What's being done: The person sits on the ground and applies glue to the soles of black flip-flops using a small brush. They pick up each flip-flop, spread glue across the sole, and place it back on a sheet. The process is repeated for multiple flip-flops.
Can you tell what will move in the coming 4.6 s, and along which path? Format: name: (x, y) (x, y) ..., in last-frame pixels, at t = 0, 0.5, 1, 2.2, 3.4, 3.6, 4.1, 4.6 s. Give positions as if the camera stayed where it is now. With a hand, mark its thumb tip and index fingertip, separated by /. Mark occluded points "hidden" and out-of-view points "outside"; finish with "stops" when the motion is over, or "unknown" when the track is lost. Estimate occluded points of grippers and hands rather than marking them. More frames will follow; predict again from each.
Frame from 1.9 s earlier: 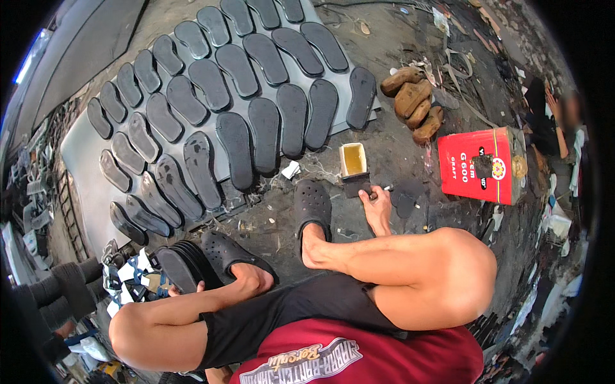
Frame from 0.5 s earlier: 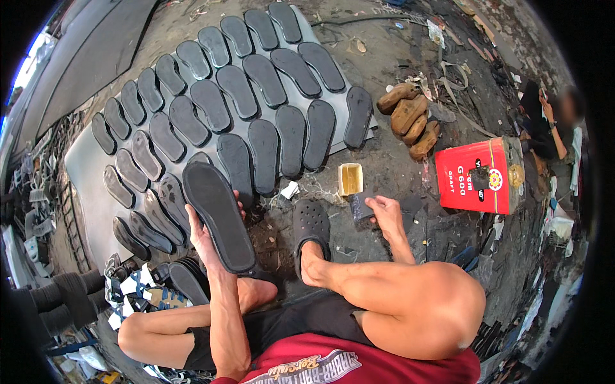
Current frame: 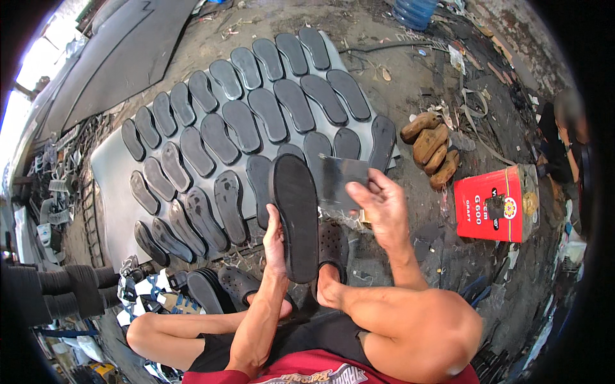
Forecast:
flat black glue spreader: (343, 184) (326, 173) (291, 183) (286, 239) (289, 207) (272, 206) (284, 218) (372, 181)
black flip-flop sole: (295, 217) (296, 221) (285, 238) (216, 205) (234, 201) (235, 201) (226, 200) (269, 162)
left hand: (264, 205)/(304, 201) (274, 212)/(300, 196) (266, 211)/(299, 205) (206, 189)/(232, 175) (234, 186)/(259, 175) (242, 182)/(268, 178) (224, 185)/(246, 177) (256, 174)/(279, 164)
right hand: (351, 187)/(349, 176) (326, 173)/(330, 160) (310, 197)/(290, 191) (292, 236)/(284, 223) (292, 204)/(289, 194) (285, 212)/(273, 203) (294, 220)/(287, 209) (382, 178)/(380, 166)

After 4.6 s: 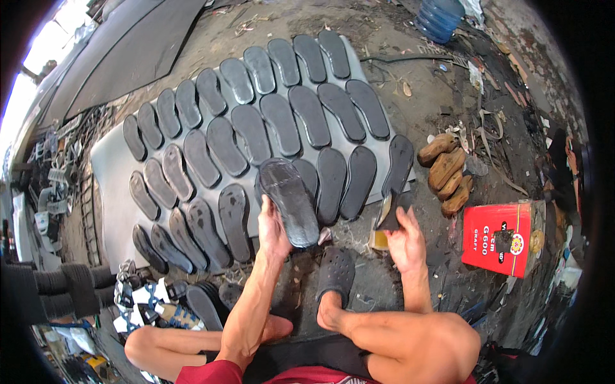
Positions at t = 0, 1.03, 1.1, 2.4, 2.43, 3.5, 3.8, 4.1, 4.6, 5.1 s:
flat black glue spreader: (389, 212) (377, 200) (390, 203) (320, 221) (319, 220) (310, 229) (311, 219) (309, 196) (298, 220) (281, 234)
black flip-flop sole: (289, 203) (345, 80) stops
black flip-flop sole: (203, 306) (192, 299) (205, 291) (298, 255) (297, 255) (291, 265) (289, 262) (294, 259) (271, 237) (269, 232)
left hand: (266, 191)/(291, 182) (199, 303)/(183, 307) (208, 300)/(186, 303) (272, 246)/(314, 239) (273, 245)/(313, 239) (265, 246)/(302, 243) (265, 238)/(300, 234) (269, 232)/(302, 227) (246, 217)/(278, 209) (246, 211)/(277, 203)
right hand: (400, 211)/(399, 197) (392, 201)/(388, 187) (394, 202)/(389, 188) (327, 220)/(323, 206) (324, 219)/(322, 205) (323, 233)/(310, 220) (321, 227)/(311, 213) (315, 205)/(309, 191) (298, 225)/(297, 208) (294, 238)/(283, 224)

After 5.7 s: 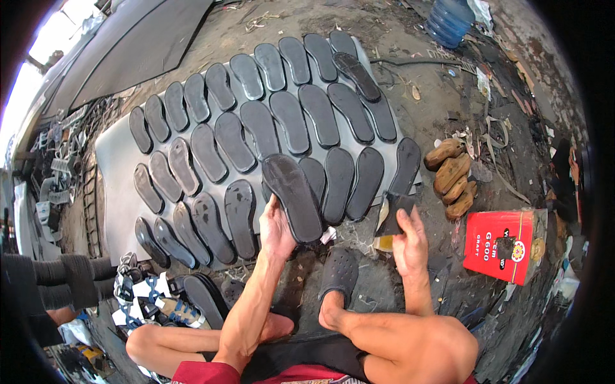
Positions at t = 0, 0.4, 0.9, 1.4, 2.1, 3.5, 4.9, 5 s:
flat black glue spreader: (393, 214) (392, 212) (377, 205) (375, 210) (335, 214) (306, 235) (281, 277) (283, 280)
black flip-flop sole: (292, 198) (318, 81) stops
black flip-flop sole: (202, 300) (202, 300) (196, 290) (202, 301) (257, 259) (277, 258) (246, 234) (247, 232)
left hand: (272, 192)/(290, 179) (274, 138)/(269, 133) (208, 294)/(187, 306) (216, 294)/(198, 309) (236, 242)/(270, 227) (253, 235)/(290, 232) (223, 215)/(253, 207) (219, 216)/(247, 207)
right hand: (401, 211)/(398, 194) (400, 211)/(396, 195) (386, 203)/(380, 189) (385, 208)/(377, 192) (347, 210)/(342, 200) (320, 235)/(306, 224) (293, 276)/(281, 264) (295, 282)/(282, 272)

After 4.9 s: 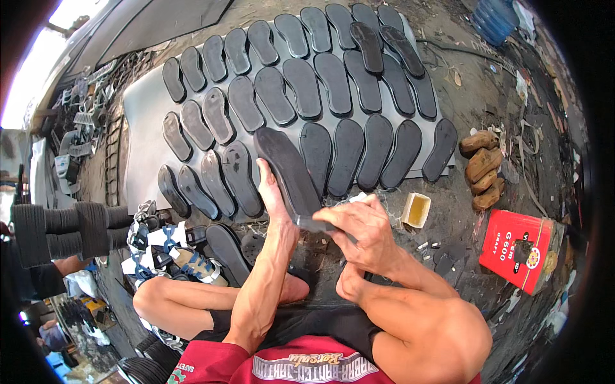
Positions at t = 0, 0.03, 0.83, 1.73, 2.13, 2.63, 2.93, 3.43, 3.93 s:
flat black glue spreader: (317, 225) (319, 228) (393, 188) (406, 188) (394, 181) (394, 180) (401, 176) stops
black flip-flop sole: (286, 176) (287, 174) (324, 149) (343, 51) stops
black flip-flop sole: (228, 253) (228, 253) (228, 253) (228, 253) (222, 240) (230, 247) (231, 246) (275, 207) (331, 204)
left hand: (260, 158)/(292, 153) (255, 158)/(286, 153) (295, 139)/(337, 132) (240, 173)/(228, 169) (234, 244)/(219, 252) (233, 246)/(222, 251) (230, 239)/(222, 235) (266, 181)/(299, 167) (310, 188)/(339, 174)
right hand: (329, 226)/(320, 211) (330, 233)/(320, 219) (402, 180)/(393, 169) (414, 183)/(407, 172) (403, 176)/(394, 164) (403, 175)/(397, 164) (411, 173)/(407, 161) (413, 173)/(406, 161) (410, 172)/(398, 153)

